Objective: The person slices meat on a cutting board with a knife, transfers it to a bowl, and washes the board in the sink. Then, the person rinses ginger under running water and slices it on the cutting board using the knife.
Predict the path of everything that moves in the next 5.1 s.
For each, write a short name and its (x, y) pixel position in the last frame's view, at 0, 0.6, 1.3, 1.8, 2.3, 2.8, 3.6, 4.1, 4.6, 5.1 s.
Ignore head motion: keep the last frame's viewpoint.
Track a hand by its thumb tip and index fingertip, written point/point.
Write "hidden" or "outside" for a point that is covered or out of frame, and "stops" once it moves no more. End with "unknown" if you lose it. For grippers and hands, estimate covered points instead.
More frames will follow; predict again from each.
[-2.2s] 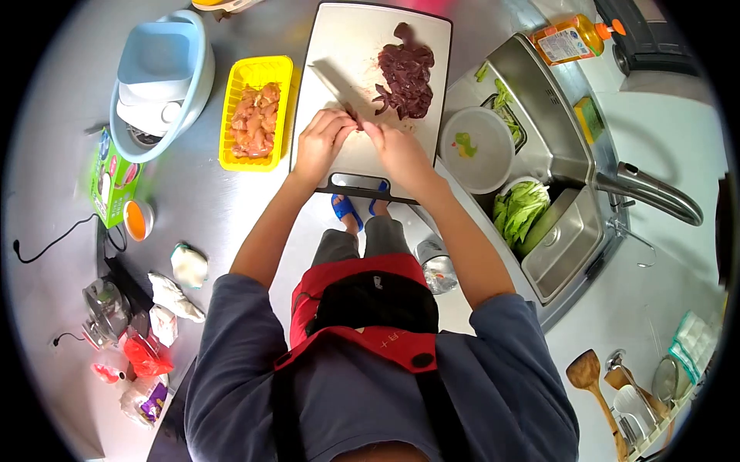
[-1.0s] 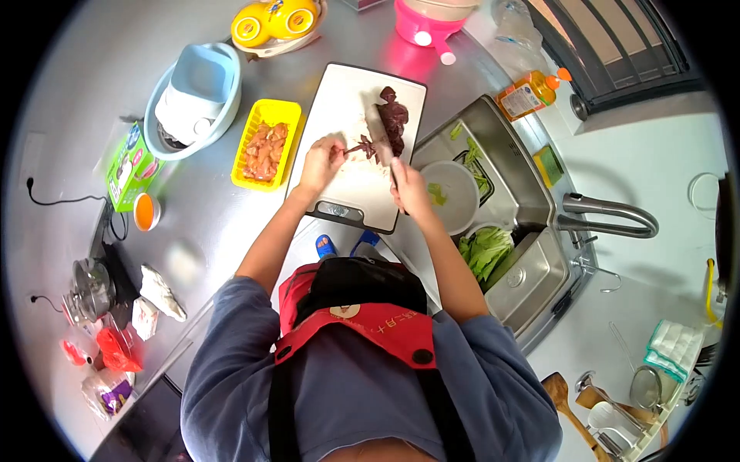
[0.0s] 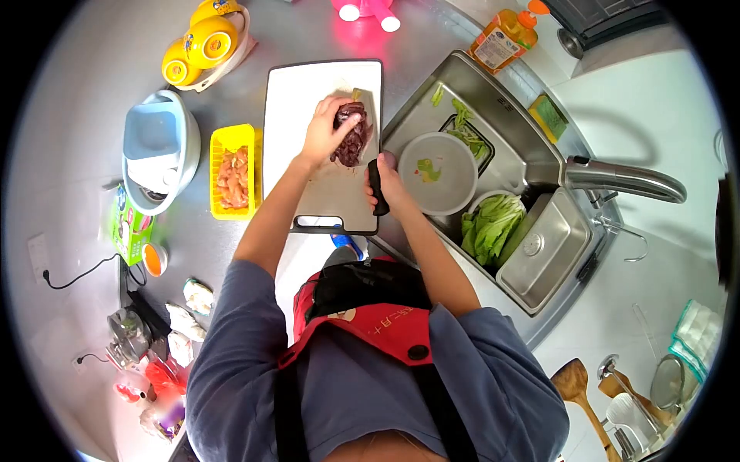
cleaver with black handle: (370, 150) (352, 156) (460, 180) (449, 166) (469, 189) (479, 182) (516, 163) (512, 159) (503, 166) (517, 163)
pile of dark red sliced meat: (350, 133) (344, 124) (450, 164) (440, 174) stops
left hand: (359, 119)/(351, 103) (354, 110)/(344, 99) (450, 153)/(443, 144) (367, 158)/(370, 140) (396, 158)/(401, 152) (444, 185)/(448, 162) (514, 154)/(517, 157) (512, 151)/(511, 154) (503, 163)/(502, 164) (486, 130)/(488, 141)
right hand: (381, 153)/(368, 179) (362, 151)/(348, 178) (468, 186)/(454, 203) (464, 178)/(442, 196) (481, 202)/(460, 213) (472, 208)/(478, 212) (614, 193)/(605, 198) (610, 194)/(599, 197) (540, 199)/(552, 184) (520, 184)/(515, 175)

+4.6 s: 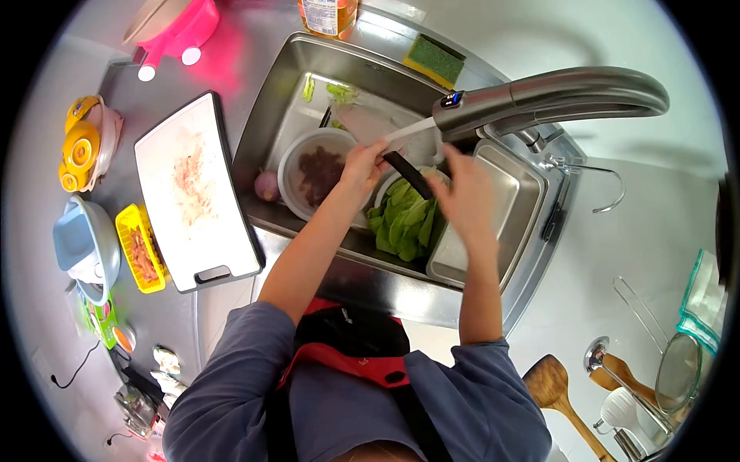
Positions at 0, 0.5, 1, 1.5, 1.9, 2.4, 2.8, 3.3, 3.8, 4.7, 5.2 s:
cleaver with black handle: (384, 143) (389, 136) (386, 154) (490, 225) (480, 211) (475, 218) stops
white cutting board: (197, 191) (197, 191) (197, 191) (197, 191) (197, 191) (195, 196) (202, 194) (257, 199) (336, 170) (348, 141) (348, 137)
left hand: (383, 140)/(386, 141) (343, 111)/(355, 121) (314, 129)/(319, 121) (390, 115)/(396, 115) (377, 127)/(383, 120) (220, 211)/(222, 190) (181, 241)/(170, 225) (195, 253)/(194, 247) (229, 197)/(277, 175) (308, 155)/(316, 140) (306, 147)/(314, 131)
right hand: (433, 172)/(446, 145) (401, 161)/(397, 151) (419, 179)/(408, 183) (473, 252)/(489, 237) (466, 240)/(480, 225) (394, 109)/(379, 110) (241, 175)/(250, 176) (298, 189)/(297, 197) (418, 182)/(400, 188) (374, 111)/(369, 131) (375, 116)/(363, 119)

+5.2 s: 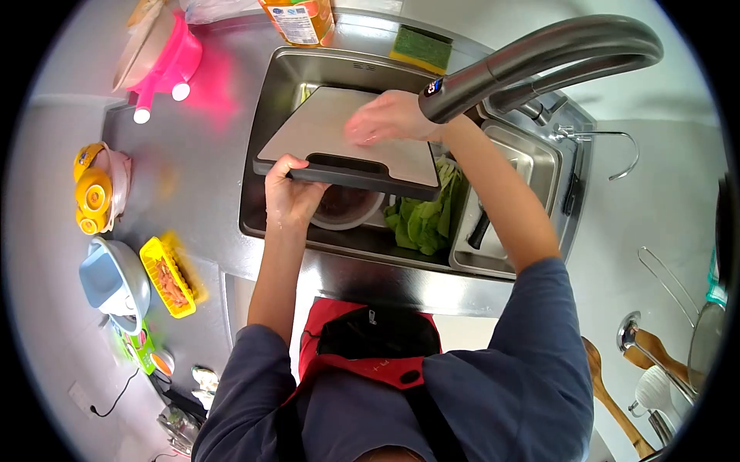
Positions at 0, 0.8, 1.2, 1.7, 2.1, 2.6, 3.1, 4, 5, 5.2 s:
white cutting board: (349, 141) (350, 140) (349, 141) (353, 140) (352, 137) (320, 200) (276, 234) (243, 203) (236, 193) (236, 193)
clear plastic bag: (217, 9) (217, 9) (217, 9) (217, 9) (217, 9) (217, 9) (217, 9) (217, 9) outside outside
left hand: (303, 161)/(309, 142) (302, 156)/(311, 140) (304, 162)/(309, 140) (304, 164)/(311, 145) (319, 158)/(316, 147) (270, 230)/(268, 226) (214, 316)/(216, 310) (220, 287)/(224, 299) outside outside
right hand: (368, 117)/(357, 122) (421, 139)/(416, 143) (405, 149)/(391, 141) (369, 132)/(363, 126) (548, 103)/(562, 109) (547, 108)/(549, 110) (347, 207)/(335, 193) (272, 208)/(276, 189) unknown

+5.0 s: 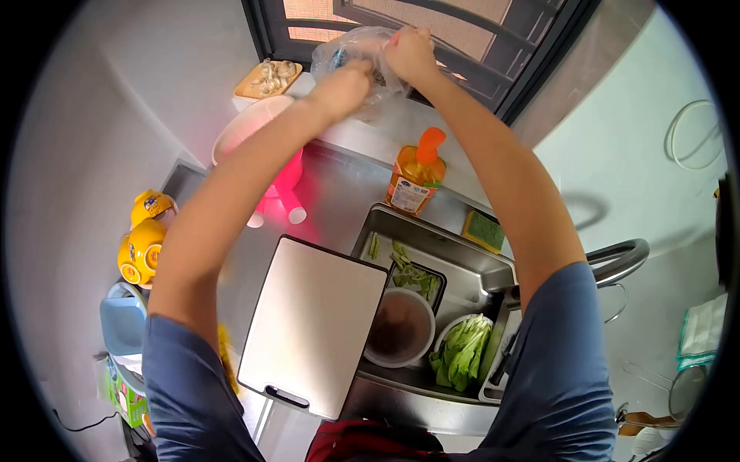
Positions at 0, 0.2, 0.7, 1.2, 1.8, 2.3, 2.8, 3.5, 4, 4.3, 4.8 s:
clear plastic bag: (361, 69) (351, 74) (328, 99) (360, 100) (365, 78) (375, 100) (408, 131) stops
piece of ginger: (370, 106) (370, 106) (376, 115) (397, 99) (401, 94) (381, 105) (389, 114) (446, 269) (433, 266) (437, 269) (436, 277)
curved gray faucet spout: (619, 254) (619, 254) (619, 254) (619, 254) (619, 254) (619, 254) (619, 254) (583, 246) (585, 230) stops
left hand: (363, 88)/(365, 81) (360, 93)/(359, 88) (354, 104)/(351, 103) (391, 91)/(390, 88) (409, 80)/(418, 88) (383, 107)/(384, 110) (381, 104)/(384, 104) (438, 259)/(447, 258) (425, 258)/(429, 257) (429, 260)/(435, 257) (429, 265)/(432, 269)
right hand: (383, 46)/(392, 37) (382, 44)/(382, 47) (380, 106)/(378, 104) (385, 79)/(387, 87) (403, 68)/(401, 69) (402, 103)/(408, 106) (481, 139)/(475, 137) (553, 282)/(556, 271) (571, 259)/(563, 264) (570, 261)/(561, 270) (560, 317)/(558, 308)

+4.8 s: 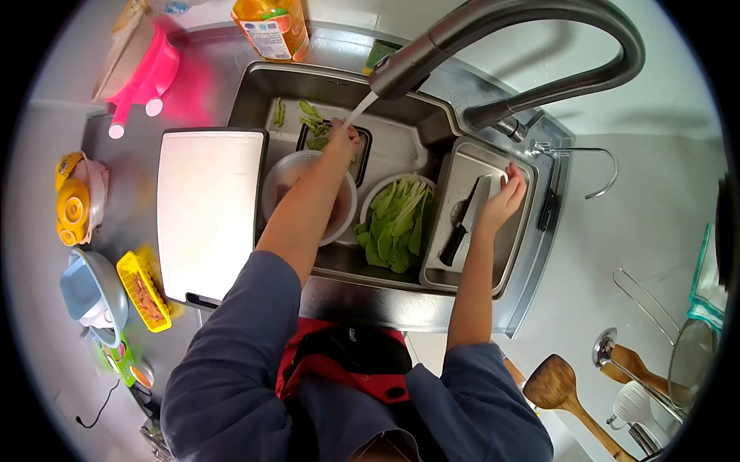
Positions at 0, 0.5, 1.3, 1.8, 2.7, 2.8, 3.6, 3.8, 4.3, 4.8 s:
piece of ginger: (349, 132) (346, 129) (343, 122) (331, 117) (343, 120) (340, 118) (337, 124) (327, 114) (334, 124) (337, 120)
left hand: (342, 120)/(345, 123) (334, 119)/(343, 117) (332, 117)/(346, 122) (316, 113)/(333, 113) (338, 124)/(333, 127) (329, 118)/(322, 121) (336, 116)/(337, 118) (326, 111)/(330, 110) (320, 111)/(333, 113) (326, 107)/(337, 113)
right hand: (519, 179)/(515, 166) (496, 244)/(491, 233) (351, 117)/(348, 110) (333, 110)/(319, 114) (347, 103)/(339, 116) (346, 103)/(341, 117) (345, 109)/(335, 121) (334, 104)/(336, 116) (331, 135)/(334, 125) (338, 124)/(341, 119)

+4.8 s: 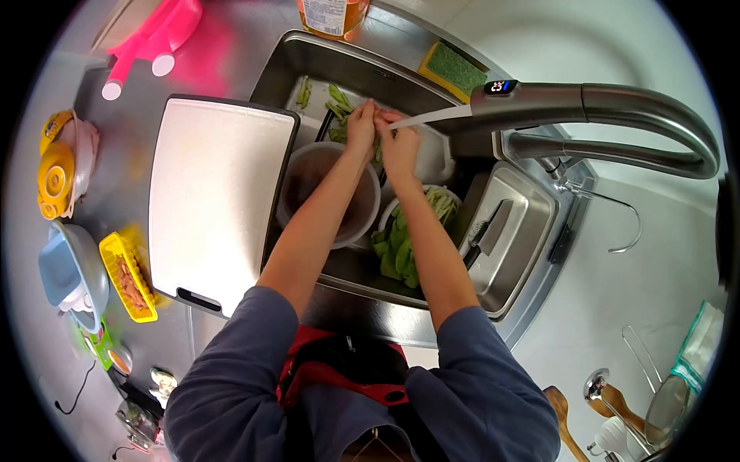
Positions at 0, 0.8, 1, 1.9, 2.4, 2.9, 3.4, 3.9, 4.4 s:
cleaver with black handle: (488, 236) (488, 236) (488, 236) (488, 236) (488, 236) (488, 236) (488, 236) (488, 236) (501, 245)
piece of ginger: (377, 117) (370, 115) (362, 112) (371, 107) (385, 116) (383, 113) (384, 120) (383, 124) (385, 127)
left hand: (367, 99)/(376, 108) (346, 95)/(363, 108) (338, 92)/(355, 103) (361, 79)/(372, 97) (378, 100)/(392, 94) (374, 98)/(387, 97) (375, 115)/(382, 108) (385, 105)/(395, 114) (377, 113)/(390, 116)
right hand: (379, 123)/(383, 117) (383, 107)/(372, 107) (368, 119)/(365, 107) (380, 114)/(380, 106) (386, 103)/(386, 109) (382, 115)/(395, 100) (388, 121)/(394, 112) (492, 231)/(498, 222) (485, 263)/(500, 261)

